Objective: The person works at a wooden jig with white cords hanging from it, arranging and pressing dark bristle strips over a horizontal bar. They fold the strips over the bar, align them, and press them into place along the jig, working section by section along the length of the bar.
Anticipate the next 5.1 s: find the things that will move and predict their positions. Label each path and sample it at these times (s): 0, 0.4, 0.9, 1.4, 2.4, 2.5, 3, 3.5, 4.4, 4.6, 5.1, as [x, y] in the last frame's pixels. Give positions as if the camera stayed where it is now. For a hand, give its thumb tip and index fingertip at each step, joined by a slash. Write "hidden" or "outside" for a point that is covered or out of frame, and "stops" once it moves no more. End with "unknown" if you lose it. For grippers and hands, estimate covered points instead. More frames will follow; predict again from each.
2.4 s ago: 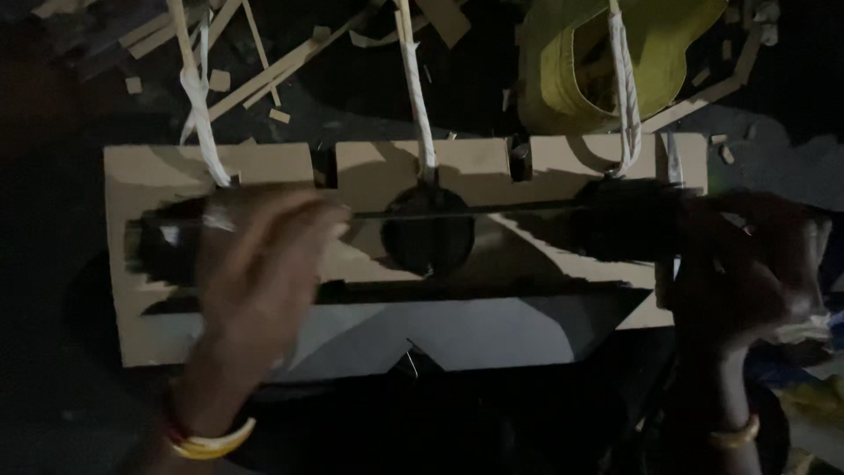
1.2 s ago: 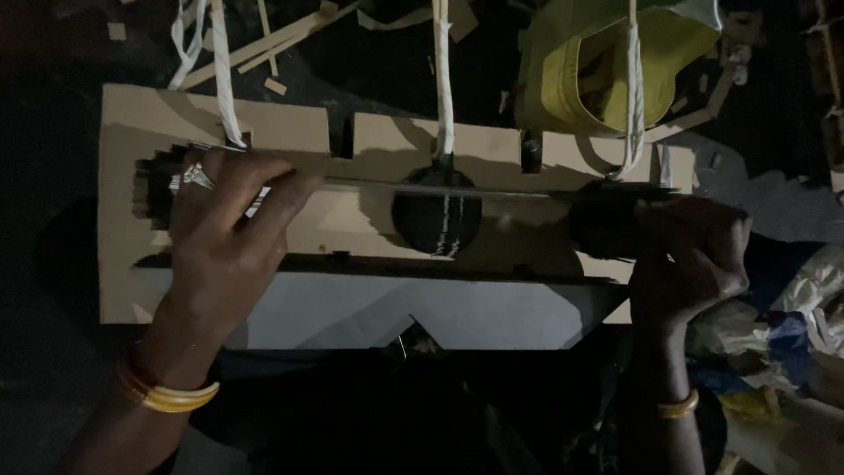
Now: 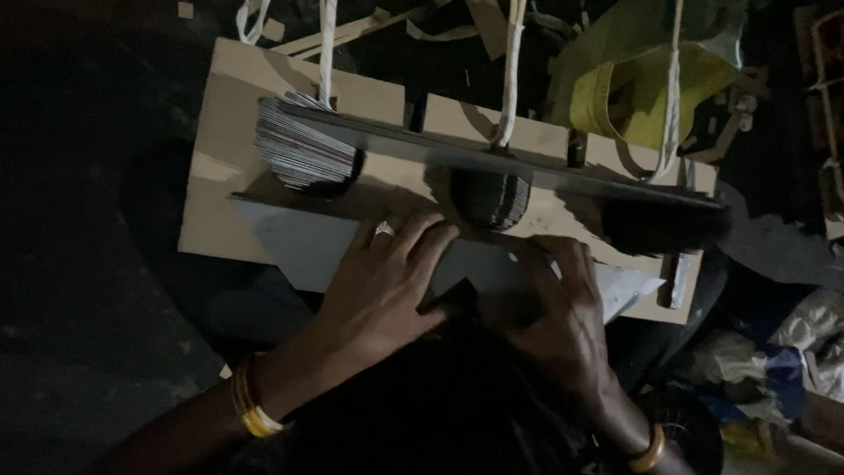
grey notched metal lamination strip: [464, 260] [487, 258] [471, 166] [466, 123] [469, 120] [470, 118] [467, 111] [464, 115] [484, 114] [486, 116] [493, 113]
left hand: [444, 314]/[444, 230] [452, 265]/[467, 238] [249, 88]/[251, 77] [253, 35]/[257, 34] [242, 28]/[246, 20] [240, 28]/[244, 21] [242, 28]/[240, 20] [238, 24]/[233, 18] [266, 83]/[264, 74] [268, 87]/[261, 92] [304, 81]/[300, 81]
right hand: [493, 313]/[516, 254] [569, 286]/[573, 266] [542, 206]/[544, 184] [533, 174]/[536, 157] [530, 163]/[538, 144] [529, 160]/[544, 144] [521, 152]/[531, 135] [519, 154]/[524, 138] [552, 120]/[560, 114] stops

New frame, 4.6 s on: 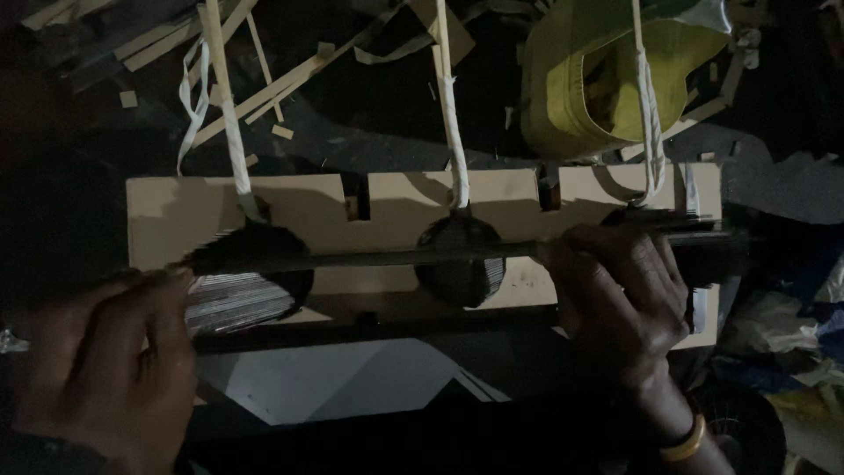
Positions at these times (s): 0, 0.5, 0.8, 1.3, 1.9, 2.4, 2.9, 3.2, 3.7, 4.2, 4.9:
grey notched metal lamination strip: [448, 356] [448, 356] [448, 356] [448, 356] [448, 356] [462, 351] [454, 352] [472, 319] [507, 240] [513, 234] [519, 235]
left hand: [166, 295]/[158, 304] [207, 279]/[203, 278] [208, 277]/[204, 273] [234, 277]/[237, 275] [384, 353]/[369, 310] [444, 420]/[419, 331] [377, 409]/[406, 378] [446, 345]/[471, 315] [498, 249]/[522, 224] [527, 252]/[554, 226] [535, 254]/[552, 224]
right hand: [548, 252]/[554, 249] [552, 245]/[557, 240] [553, 255]/[551, 250] [575, 251]/[571, 255] [530, 334]/[530, 302] [487, 397]/[506, 335] [562, 390]/[557, 364] [754, 284]/[730, 290] [778, 212]/[772, 218] [812, 209]/[791, 203] [818, 206]/[796, 209]

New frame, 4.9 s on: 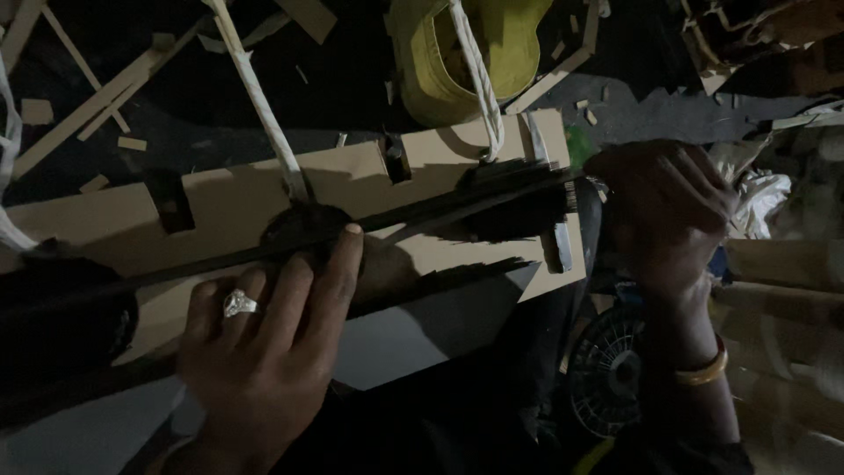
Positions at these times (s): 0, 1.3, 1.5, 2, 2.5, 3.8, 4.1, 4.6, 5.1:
grey notched metal lamination strip: [323, 251] [317, 236] [315, 226] [323, 237] [337, 258] [306, 251] [302, 246] [286, 258] [294, 253]
left hand: [334, 273]/[343, 235] [323, 286]/[322, 236] [332, 272]/[333, 222] [336, 263]/[337, 216] [329, 256]/[357, 225] [272, 257]/[269, 263] [277, 256]/[268, 262] [124, 299]/[117, 295] [117, 295]/[123, 304]
right hand: [606, 165]/[593, 169] [603, 134]/[596, 136] [617, 138]/[601, 143] [603, 170]/[600, 158] [639, 179]/[612, 173] [576, 190]/[579, 181] [574, 196]/[579, 186] [560, 204]/[558, 202] [525, 202]/[526, 208]

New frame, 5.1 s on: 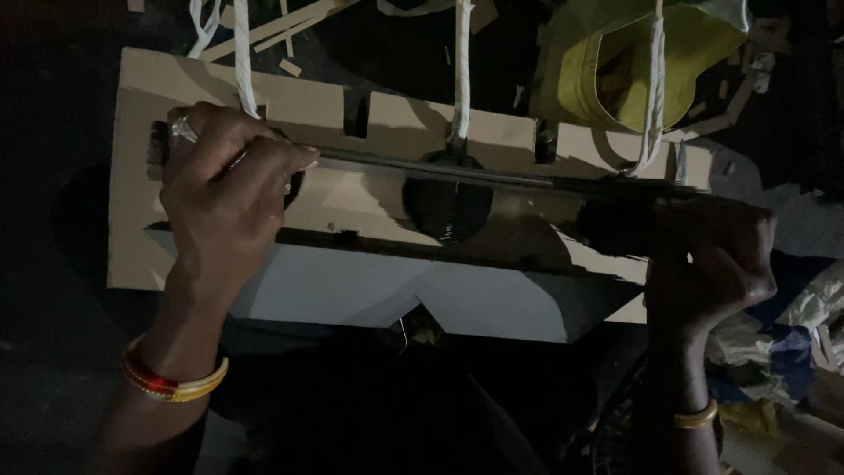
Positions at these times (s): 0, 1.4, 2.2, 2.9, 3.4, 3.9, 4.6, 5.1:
grey notched metal lamination strip: [422, 280] [429, 273] [437, 208] [431, 185] [430, 179] [435, 188] stops
left hand: [303, 149]/[307, 157] [393, 335]/[383, 253] [121, 138]/[110, 137] [91, 115]/[87, 122] [95, 108]/[75, 113] [108, 125]/[113, 127] [90, 120]/[92, 117] [115, 157]/[114, 153]
right hand: [664, 212]/[664, 218] [449, 334]/[479, 276] [514, 251]/[517, 228] [502, 217]/[501, 196] [503, 214]/[505, 196] [506, 216]/[504, 201] [490, 201]/[490, 195] [509, 189]/[518, 189]

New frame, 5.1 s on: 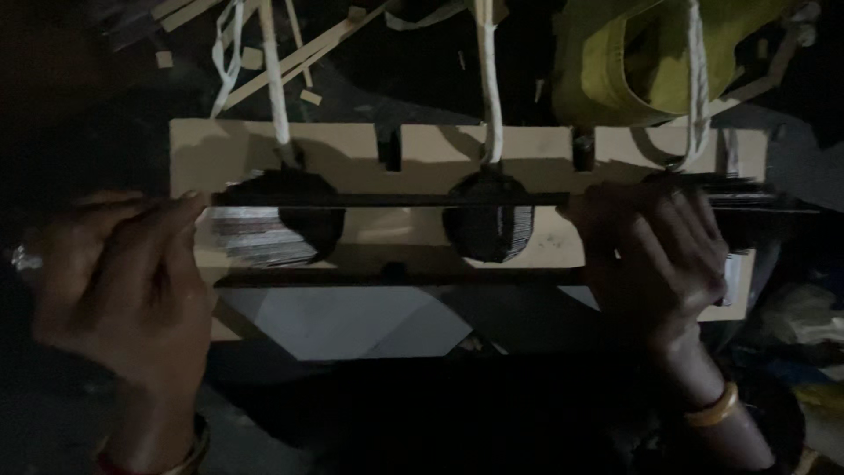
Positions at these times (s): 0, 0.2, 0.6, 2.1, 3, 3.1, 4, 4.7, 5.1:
left hand: [189, 223]/[189, 220] [188, 228]/[184, 224] [206, 225]/[194, 220] [406, 223]/[417, 191] [417, 215]/[420, 194] [417, 211]/[420, 190] [428, 207]/[424, 188] [318, 208]/[329, 191] [339, 211]/[347, 196]
right hand: [576, 205]/[587, 206] [572, 199]/[585, 197] [584, 200]/[591, 193] [592, 174]/[592, 168] [592, 187]/[597, 177] [588, 186]/[597, 177] [588, 194]/[587, 189] [623, 211]/[628, 210] [632, 207]/[639, 212]

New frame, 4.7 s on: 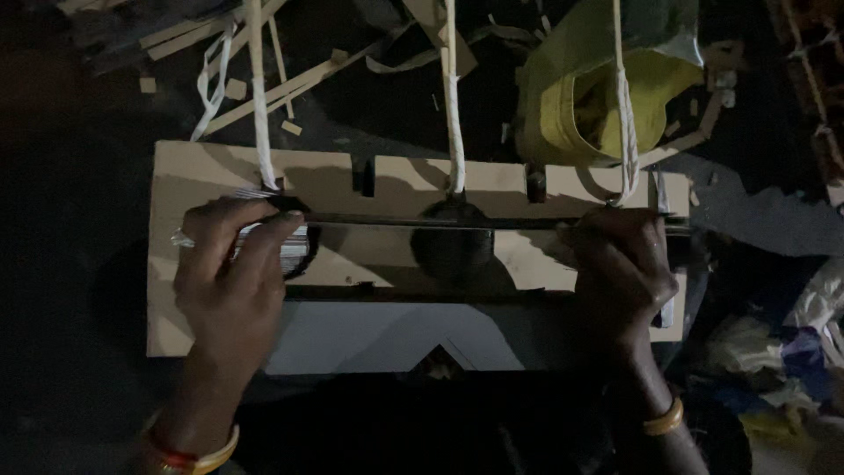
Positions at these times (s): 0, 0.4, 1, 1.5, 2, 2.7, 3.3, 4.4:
grey notched metal lamination strip: [442, 323] [442, 323] [442, 323] [439, 332] [439, 330] [445, 299] [464, 248] [468, 250]
left hand: [285, 226]/[296, 209] [305, 229]/[314, 214] [308, 236]/[308, 227] [427, 383]/[407, 299] [414, 385]/[398, 304] [434, 309]/[444, 284] [480, 255]/[493, 232] [490, 257]/[502, 234]
right hand: [567, 236]/[569, 235] [575, 233]/[581, 237] [580, 249]/[571, 232] [469, 373]/[490, 307] [452, 366]/[486, 309] [717, 282]/[693, 283] [735, 236]/[725, 240] [741, 246]/[728, 244]

